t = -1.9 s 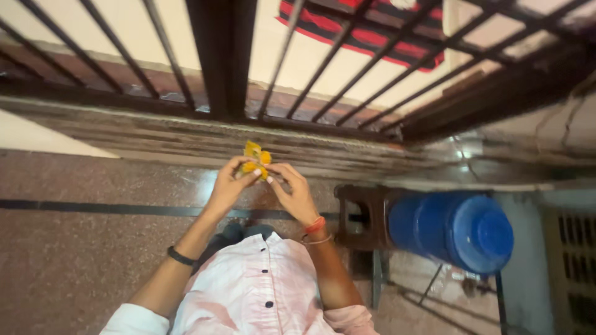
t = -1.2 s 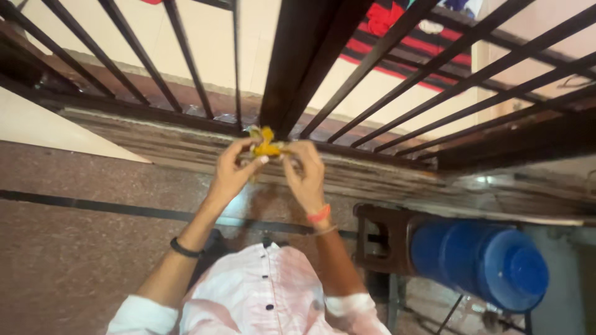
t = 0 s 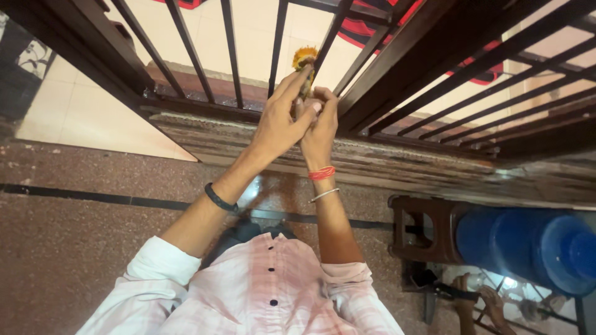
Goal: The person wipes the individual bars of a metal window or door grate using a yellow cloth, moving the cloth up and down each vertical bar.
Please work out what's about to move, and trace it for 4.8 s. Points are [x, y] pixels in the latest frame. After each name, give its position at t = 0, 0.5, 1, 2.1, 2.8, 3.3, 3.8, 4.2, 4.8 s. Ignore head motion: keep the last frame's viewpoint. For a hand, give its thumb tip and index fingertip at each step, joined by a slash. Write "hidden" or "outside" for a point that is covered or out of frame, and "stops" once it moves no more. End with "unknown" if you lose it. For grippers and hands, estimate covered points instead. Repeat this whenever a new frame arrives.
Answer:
yellow cloth: [305, 71] [282, 77] [297, 47] [293, 67] [272, 107] [269, 101] [231, 53] [230, 43] [233, 72]
left hand: [315, 107]/[307, 65] [293, 98]/[286, 55] [288, 71]/[293, 35] [291, 61]/[296, 31] [279, 81]/[283, 62] [271, 96]/[277, 87] [235, 68]/[238, 50] [234, 57]/[237, 43] [240, 79]/[244, 65]
right hand: [299, 100]/[317, 88] [272, 117]/[274, 103] [303, 70]/[316, 43] [306, 59]/[316, 46] [287, 81]/[297, 71] [282, 95]/[286, 85] [238, 56]/[244, 55] [238, 50]/[245, 53] [243, 74]/[246, 73]

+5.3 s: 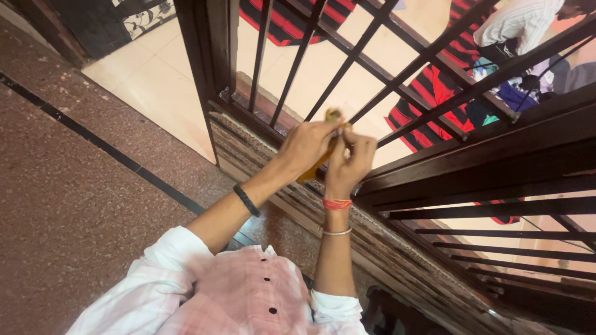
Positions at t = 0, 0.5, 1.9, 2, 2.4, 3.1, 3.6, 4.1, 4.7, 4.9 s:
yellow cloth: [330, 136] [334, 71] [294, 140] [295, 144] [280, 167] [266, 146] [273, 113] [256, 127] [283, 72] [290, 56]
left hand: [337, 132]/[341, 123] [326, 95]/[330, 76] [287, 151]/[289, 135] [284, 163]/[289, 140] [285, 165]/[288, 158] [256, 136]/[253, 101] [268, 102]/[271, 79] [273, 89]/[277, 73] [279, 58]/[282, 31] [289, 42]/[290, 10]
right hand: [343, 134]/[347, 134] [332, 94]/[340, 80] [296, 147]/[298, 142] [292, 157]/[295, 150] [290, 173]/[297, 149] [285, 147]/[282, 147] [292, 115]/[301, 103] [287, 105]/[286, 101] [296, 84]/[315, 55] [298, 64]/[316, 32]

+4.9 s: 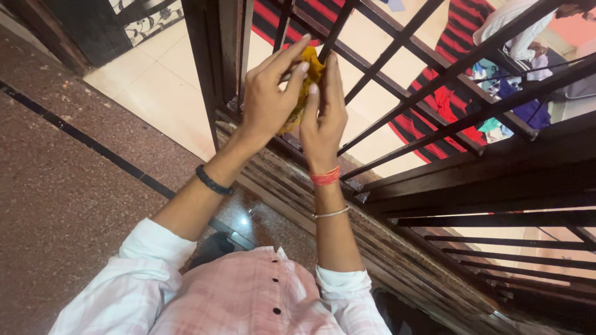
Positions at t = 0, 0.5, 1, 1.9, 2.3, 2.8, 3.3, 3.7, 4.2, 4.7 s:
yellow cloth: [307, 78] [304, 89] [308, 83] [303, 94] [300, 98] [296, 104] [295, 107] [295, 108] [291, 113] [289, 120]
left hand: [306, 65]/[308, 35] [303, 76]/[309, 60] [302, 83]/[304, 69] [293, 97]/[298, 85] [292, 102]/[296, 90] [288, 107]/[293, 96] [285, 111]/[291, 100] [284, 111]/[290, 99] [282, 116]/[287, 106] [280, 121]/[286, 111]
right hand: [314, 85]/[333, 54] [310, 86]/[322, 69] [307, 88]/[312, 73] [301, 101]/[308, 86] [299, 105]/[305, 92] [297, 110]/[301, 96] [294, 114]/[299, 101] [293, 114]/[299, 101] [291, 119]/[294, 107] [289, 122]/[291, 112]

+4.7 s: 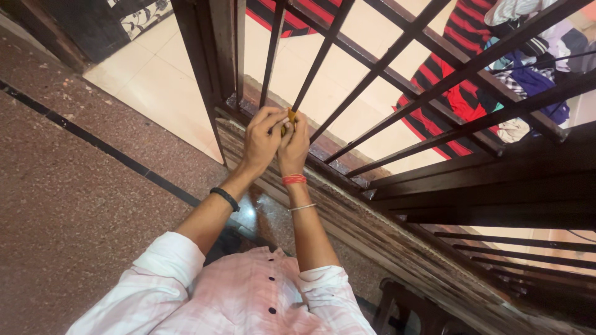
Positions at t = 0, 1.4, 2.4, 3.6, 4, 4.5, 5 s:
yellow cloth: [290, 120] [301, 99] [303, 89] [299, 109] [321, 58] [295, 111] [288, 132]
left hand: [280, 121]/[286, 110] [298, 97]/[301, 85] [300, 91]/[300, 83] [300, 92]/[300, 83] [313, 61]/[314, 50] [290, 110]/[292, 105] [284, 125]/[284, 119]
right hand: [290, 121]/[292, 111] [307, 100]/[311, 83] [307, 100]/[309, 87] [311, 103]/[316, 88] [316, 76]/[325, 59] [296, 119]/[300, 109] [290, 131]/[294, 125]

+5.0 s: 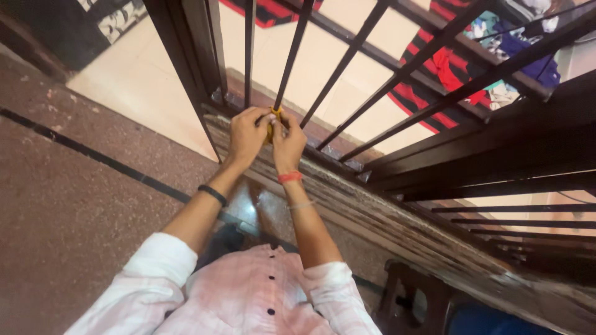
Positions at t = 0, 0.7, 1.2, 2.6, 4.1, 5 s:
yellow cloth: [274, 120] [285, 60] [275, 100] outside [253, 16] outside
left hand: [268, 113]/[268, 108] [282, 56]/[283, 46] [272, 101]/[271, 95] [234, 18]/outside [251, 26]/[255, 26] [246, 3]/[257, 3]
right hand: [276, 119]/[279, 113] [265, 80]/[300, 54] [266, 119]/[285, 97] [228, 43]/[248, 0] [216, 88]/[253, 41] [212, 69]/[255, 10]

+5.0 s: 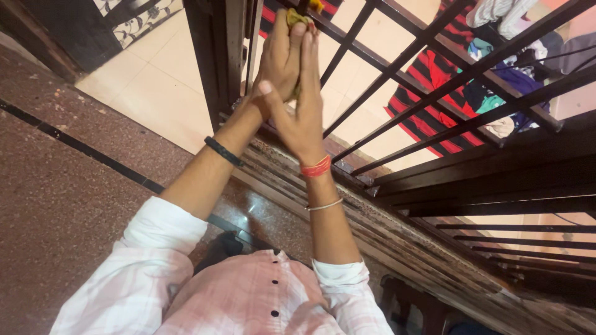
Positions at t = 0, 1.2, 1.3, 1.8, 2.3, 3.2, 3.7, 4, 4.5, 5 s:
yellow cloth: [302, 19] [301, 17] [302, 18] [291, 58] [302, 14] [286, 81] [302, 25] [304, 19] [301, 41] [291, 67]
left hand: [299, 28]/[305, 28] [295, 21]/[308, 25] [296, 28]/[308, 25] [285, 61]/[291, 69] [294, 18]/[309, 30] [279, 84]/[287, 85] [296, 30]/[307, 40] [294, 18]/[307, 34] [285, 45]/[303, 52] [279, 66]/[291, 77]
right hand: [265, 85]/[308, 36] [255, 91]/[304, 38] [255, 94]/[302, 46] [251, 116]/[290, 74] [251, 90]/[298, 37] [254, 130]/[279, 95] [260, 98]/[294, 47] [257, 89]/[297, 40] [260, 102]/[291, 65] [255, 114]/[282, 80]

